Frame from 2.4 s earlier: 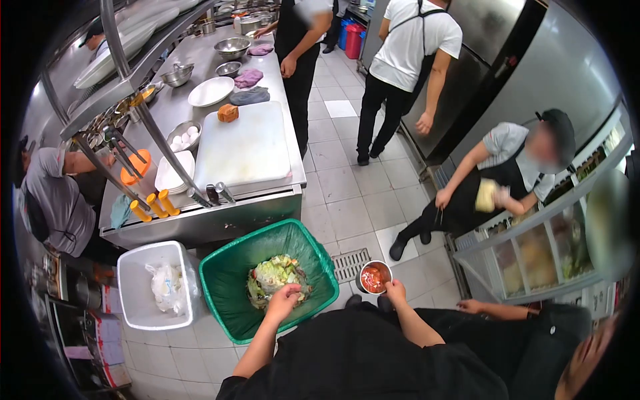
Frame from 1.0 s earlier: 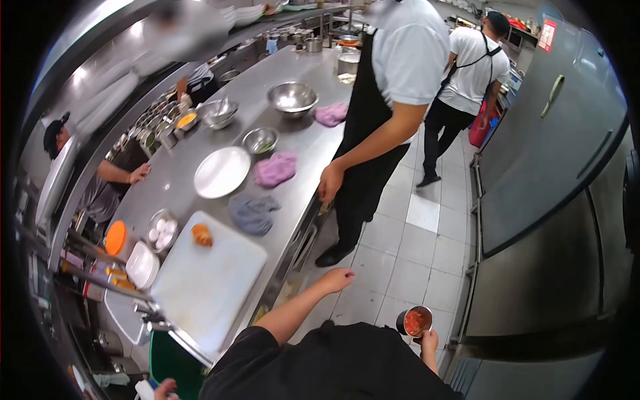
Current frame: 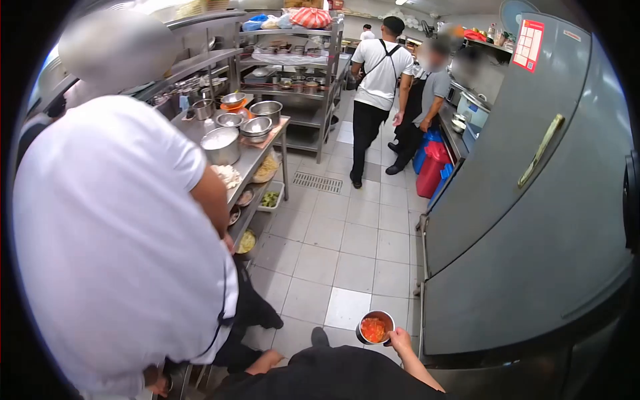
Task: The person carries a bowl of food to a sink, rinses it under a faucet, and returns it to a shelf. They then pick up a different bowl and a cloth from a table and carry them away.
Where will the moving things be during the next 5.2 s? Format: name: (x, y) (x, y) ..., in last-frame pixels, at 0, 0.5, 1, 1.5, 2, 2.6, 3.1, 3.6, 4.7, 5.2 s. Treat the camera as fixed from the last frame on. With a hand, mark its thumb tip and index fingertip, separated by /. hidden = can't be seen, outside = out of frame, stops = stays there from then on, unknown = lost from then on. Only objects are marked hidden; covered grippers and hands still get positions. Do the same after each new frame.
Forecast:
small steel bowl of chopped tomatoes: (376, 328) (387, 232) (354, 162) (327, 117) (301, 88) (274, 72) (272, 77) stops
left hand: (285, 358)/(281, 357) (376, 230)/(379, 218) (354, 157)/(350, 154) (326, 116)/(322, 114) (306, 87)/(302, 86) (278, 71)/(274, 71) (276, 74)/(272, 74) (276, 82)/(270, 81) (313, 137)/(310, 141) (316, 138)/(313, 143)
right hand: (390, 331)/(392, 335) (399, 232)/(399, 236) (365, 154)/(366, 160) (376, 164)/(376, 167) (357, 141)/(358, 143) (347, 131)/(348, 133) (343, 120)/(343, 122) (341, 129)/(342, 131) (352, 131)/(352, 134) (348, 131)/(350, 133)

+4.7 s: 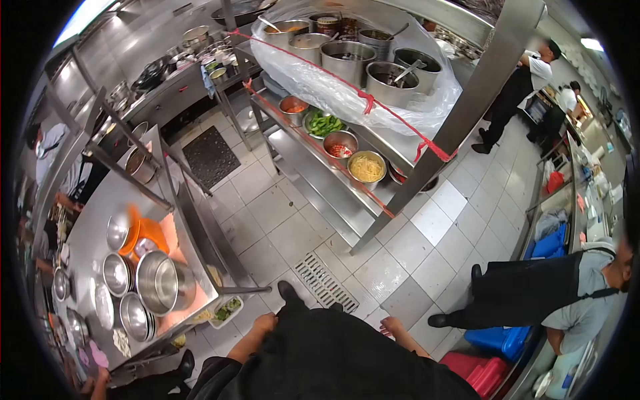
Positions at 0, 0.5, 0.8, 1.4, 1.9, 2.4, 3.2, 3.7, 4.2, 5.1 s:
empty steel mixing bowl: (119, 229) (119, 229) (119, 229) (119, 229) (119, 229) (119, 229) (119, 229) (119, 229) (119, 229) (114, 367)
left hand: (279, 316)/(275, 314) (274, 332)/(271, 329) (254, 368)/(253, 367) (232, 369)/(237, 370) outside/(187, 393) outside outside outside (160, 398)/outside (109, 374)/(110, 374)
right hand: (380, 319)/(380, 320) (377, 312)/(378, 314) (347, 322)/(349, 322) (250, 362)/(251, 357) (191, 383)/(198, 383) (208, 375)/(212, 371) (123, 376)/(127, 376) (111, 272)/(114, 262) (113, 239)/(122, 245) (107, 357)/(100, 341)

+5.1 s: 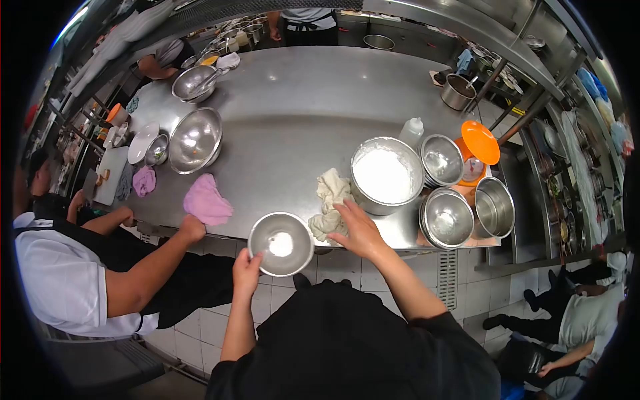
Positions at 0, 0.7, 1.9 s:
empty steel mixing bowl: (280, 244) (280, 220) (292, 209)
crumpled white cloth: (331, 204) (295, 211) (315, 235)
left hand: (260, 251)/(261, 250) (259, 221)/(258, 230) (266, 204)/(261, 208)
right hand: (331, 233)/(338, 202) (284, 209)/(287, 188) (289, 227)/(285, 219)

